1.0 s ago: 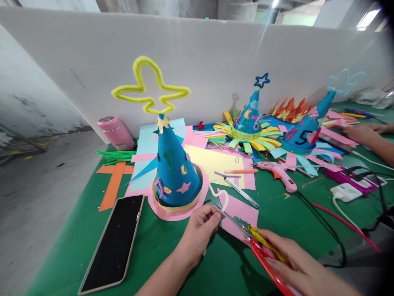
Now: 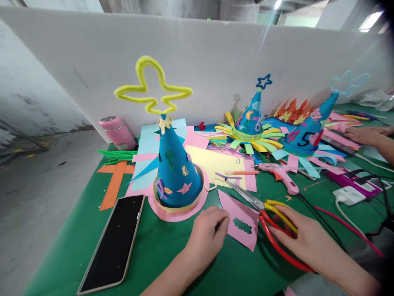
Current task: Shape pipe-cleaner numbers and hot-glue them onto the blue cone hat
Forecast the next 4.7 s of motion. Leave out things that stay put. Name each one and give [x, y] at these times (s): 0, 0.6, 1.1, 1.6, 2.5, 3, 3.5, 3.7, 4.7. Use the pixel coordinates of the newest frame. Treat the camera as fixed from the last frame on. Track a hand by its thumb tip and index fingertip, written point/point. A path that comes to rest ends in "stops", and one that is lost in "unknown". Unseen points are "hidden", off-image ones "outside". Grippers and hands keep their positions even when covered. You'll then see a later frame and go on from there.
white pipe-cleaner number 5: [212, 187] [212, 187] [210, 184] [223, 192] [217, 202] [218, 199] [218, 204] [217, 204] [216, 200]
red and yellow handled scissors: [269, 215] [272, 204] stops
left hand: [228, 219]/[232, 232] [246, 209]/[246, 210] [239, 231]/[242, 223] [224, 212]/[228, 211] [218, 214]/[216, 223] [216, 214]/[219, 207] [215, 216]/[218, 218] [216, 217]/[217, 221] [212, 211]/[217, 210]
right hand: [272, 225]/[269, 207] [270, 194]/[273, 192] [218, 178]/[212, 177] [227, 190]/[228, 192] [216, 202]/[221, 206] [218, 196]/[220, 202] [217, 203]/[220, 207] [217, 204]/[219, 208] [216, 199]/[217, 205]

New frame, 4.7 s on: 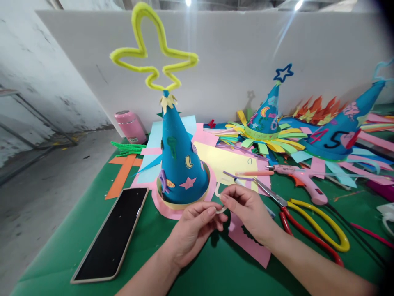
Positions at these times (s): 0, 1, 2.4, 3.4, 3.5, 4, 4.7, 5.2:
white pipe-cleaner number 5: [220, 197] [217, 204] [221, 210] [216, 200] [216, 200] [212, 209] [212, 208] [216, 207]
left hand: [216, 210]/[222, 209] [216, 214]/[219, 222] [215, 223]/[222, 225] [216, 208]/[215, 220] [216, 208]/[217, 216] [209, 204]/[209, 214] [210, 204]/[210, 214] [208, 201]/[214, 213]
right hand: [222, 197]/[222, 203] [222, 207]/[226, 218] [222, 211]/[230, 222] [224, 199]/[226, 212] [223, 201]/[228, 213] [217, 217]/[220, 226] [214, 220]/[213, 228] [221, 207]/[224, 214]

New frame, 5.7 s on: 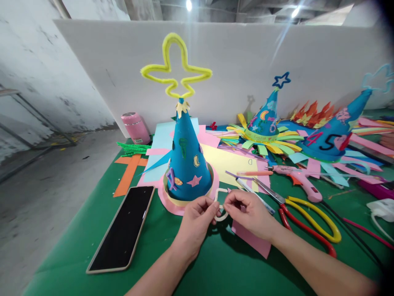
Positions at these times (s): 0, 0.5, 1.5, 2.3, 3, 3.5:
white pipe-cleaner number 5: [221, 205] [229, 211] [230, 208] [227, 202] [220, 206] [223, 212]
left hand: [220, 203]/[219, 213] [231, 213]/[227, 218] [228, 209]/[228, 209] [221, 208]/[226, 213] [220, 201]/[221, 213] [227, 206]/[227, 217]
right hand: [226, 207]/[228, 213] [224, 203]/[228, 209] [227, 197]/[233, 206] [223, 198]/[230, 209] [240, 197]/[232, 187] [316, 194]/[320, 188]

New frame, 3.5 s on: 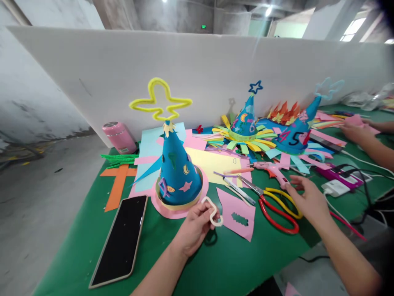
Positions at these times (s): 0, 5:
pink hot glue gun: [272, 170] [254, 197]
right hand: [286, 185]/[289, 179] [260, 218]/[249, 204]

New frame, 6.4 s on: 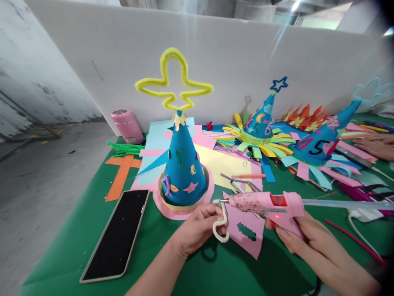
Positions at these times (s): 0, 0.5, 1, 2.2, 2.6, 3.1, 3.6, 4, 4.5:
pink hot glue gun: hidden hidden [280, 213] [280, 218] [282, 218] [285, 227] [284, 222] [288, 232] [287, 225]

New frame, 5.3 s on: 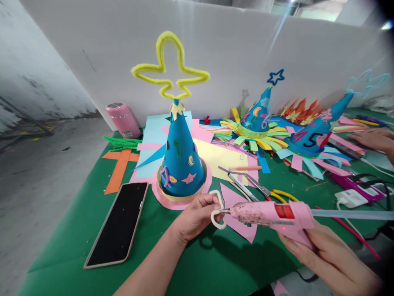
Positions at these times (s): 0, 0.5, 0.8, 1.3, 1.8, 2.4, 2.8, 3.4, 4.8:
pink hot glue gun: [279, 216] [276, 217] [275, 216] [275, 216] [272, 220] [276, 226] [276, 220] [274, 223] [274, 218]
right hand: [288, 243]/[277, 229] [285, 242]/[274, 229] [282, 243]/[272, 228] [283, 243]/[273, 229] [280, 246]/[269, 230] [287, 257]/[275, 234] [282, 248]/[273, 236] [280, 251]/[266, 225] [277, 245]/[265, 229]

